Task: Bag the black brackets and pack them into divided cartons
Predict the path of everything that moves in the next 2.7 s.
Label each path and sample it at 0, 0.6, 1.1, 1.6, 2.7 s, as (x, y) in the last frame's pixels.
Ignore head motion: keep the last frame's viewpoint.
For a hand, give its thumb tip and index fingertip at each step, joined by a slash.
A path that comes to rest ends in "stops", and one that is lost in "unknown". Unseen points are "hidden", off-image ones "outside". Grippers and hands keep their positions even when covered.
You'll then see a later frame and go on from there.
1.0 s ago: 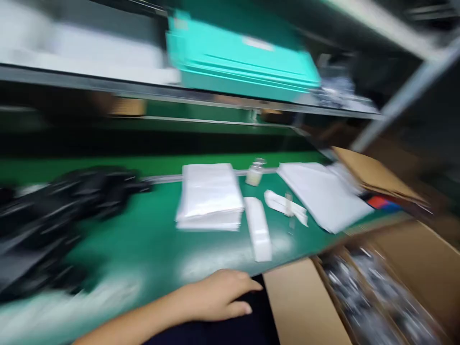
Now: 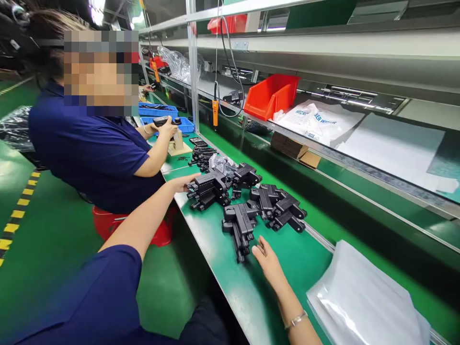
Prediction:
large stack of black brackets: (208, 190) (221, 200) (230, 209) (239, 219) (239, 219)
small stack of black brackets: (240, 226) (241, 233) (253, 245) stops
white backing paper strip: outside outside outside outside (232, 228)
left hand: (205, 171)/(203, 178) (221, 187)/(226, 192) unknown
right hand: (254, 245)/(258, 234) (243, 240)/(240, 228) (268, 267)/(268, 250) outside (308, 305)/(299, 288)

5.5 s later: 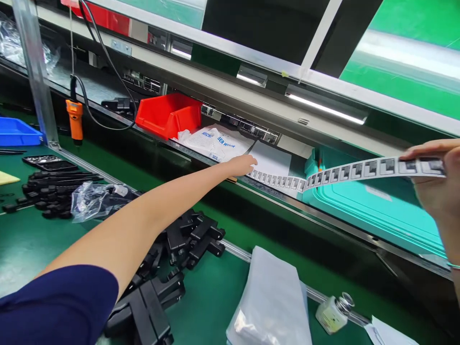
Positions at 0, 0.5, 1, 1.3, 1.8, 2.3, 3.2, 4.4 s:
strip of printed labels: (359, 171) (360, 189) (307, 245) (285, 234) (280, 243) (293, 243) (295, 268) outside
left hand: (252, 167)/(257, 165) (247, 167)/(255, 166) (262, 173)/(261, 175) (275, 177)/(273, 180) (280, 175)/(277, 179) (267, 156)/(269, 158) (295, 197)/(290, 201) outside

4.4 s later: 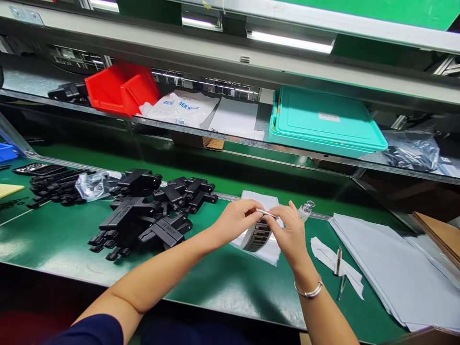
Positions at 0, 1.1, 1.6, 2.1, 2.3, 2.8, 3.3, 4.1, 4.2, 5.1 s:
strip of printed labels: (259, 230) (273, 238) (263, 249) (256, 255) (254, 255) (253, 257) (253, 256) (257, 254) (260, 250) (290, 267)
left hand: (262, 214)/(266, 216) (246, 210)/(248, 211) (241, 215)/(253, 218) (238, 214)/(250, 217) (238, 212)/(250, 215) (241, 211)/(250, 214) (247, 207)/(251, 208) (250, 209)/(251, 213) (252, 209)/(253, 214) (297, 259)/(295, 266)
right hand: (265, 215)/(265, 218) (309, 258)/(312, 263) (292, 281)/(294, 284) (277, 297)/(278, 301) (275, 304)/(274, 306) (271, 312)/(269, 314) (270, 313)/(269, 317) (277, 310)/(279, 315) (284, 300)/(285, 306) (317, 264)/(312, 263)

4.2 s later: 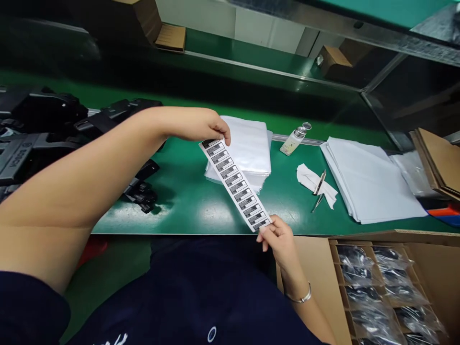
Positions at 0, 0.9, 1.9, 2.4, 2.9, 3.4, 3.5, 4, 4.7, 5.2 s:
strip of printed labels: (236, 186) (265, 202) (266, 195) (258, 193) (256, 199) (252, 193) (251, 195) (254, 196) (285, 196) (294, 189)
left hand: (223, 139)/(226, 145) (277, 194)/(273, 200) (265, 194)/(259, 193) (263, 181)/(256, 183) (257, 196)/(247, 196) (253, 188)/(244, 188) (253, 189)/(245, 189) (255, 188)/(248, 188) (283, 186)/(289, 183) (295, 186)/(299, 183)
right hand: (260, 226)/(261, 229) (300, 197)/(295, 196) (288, 186)/(281, 186) (266, 197)/(268, 201) (272, 191)/(271, 200) (255, 205)/(259, 211) (256, 205)/(261, 212) (259, 205)/(263, 212) (301, 200)/(289, 201) (302, 201)/(300, 195)

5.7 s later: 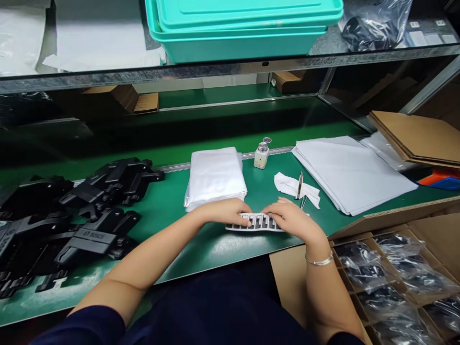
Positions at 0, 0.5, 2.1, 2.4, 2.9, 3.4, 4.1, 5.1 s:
strip of printed labels: (255, 222) (260, 200) (260, 193) stops
left hand: (249, 223)/(249, 222) (264, 213)/(273, 217) (209, 256)/(228, 252) (218, 253)/(231, 248) (280, 260)/(295, 263) (275, 257)/(295, 266) (278, 253)/(294, 266) (280, 259)/(291, 272)
right hand: (272, 212)/(260, 216) (274, 218)/(275, 214) (287, 222)/(282, 223) (336, 304)/(336, 286) outside/(350, 326) outside/(350, 326) outside outside

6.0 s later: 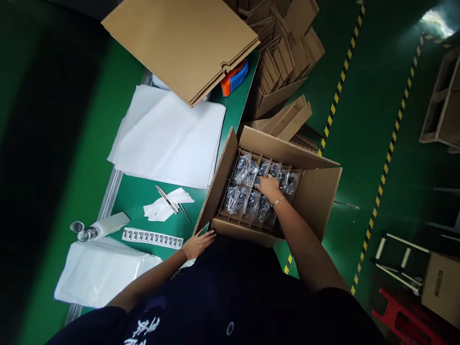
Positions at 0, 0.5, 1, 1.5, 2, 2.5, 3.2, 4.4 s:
right hand: (256, 183)/(259, 179) (255, 186)/(250, 184) (253, 188)/(250, 187) (251, 183)/(248, 170) (268, 191)/(269, 179) (272, 197)/(276, 189) (267, 233)/(272, 228) (245, 224)/(245, 208)

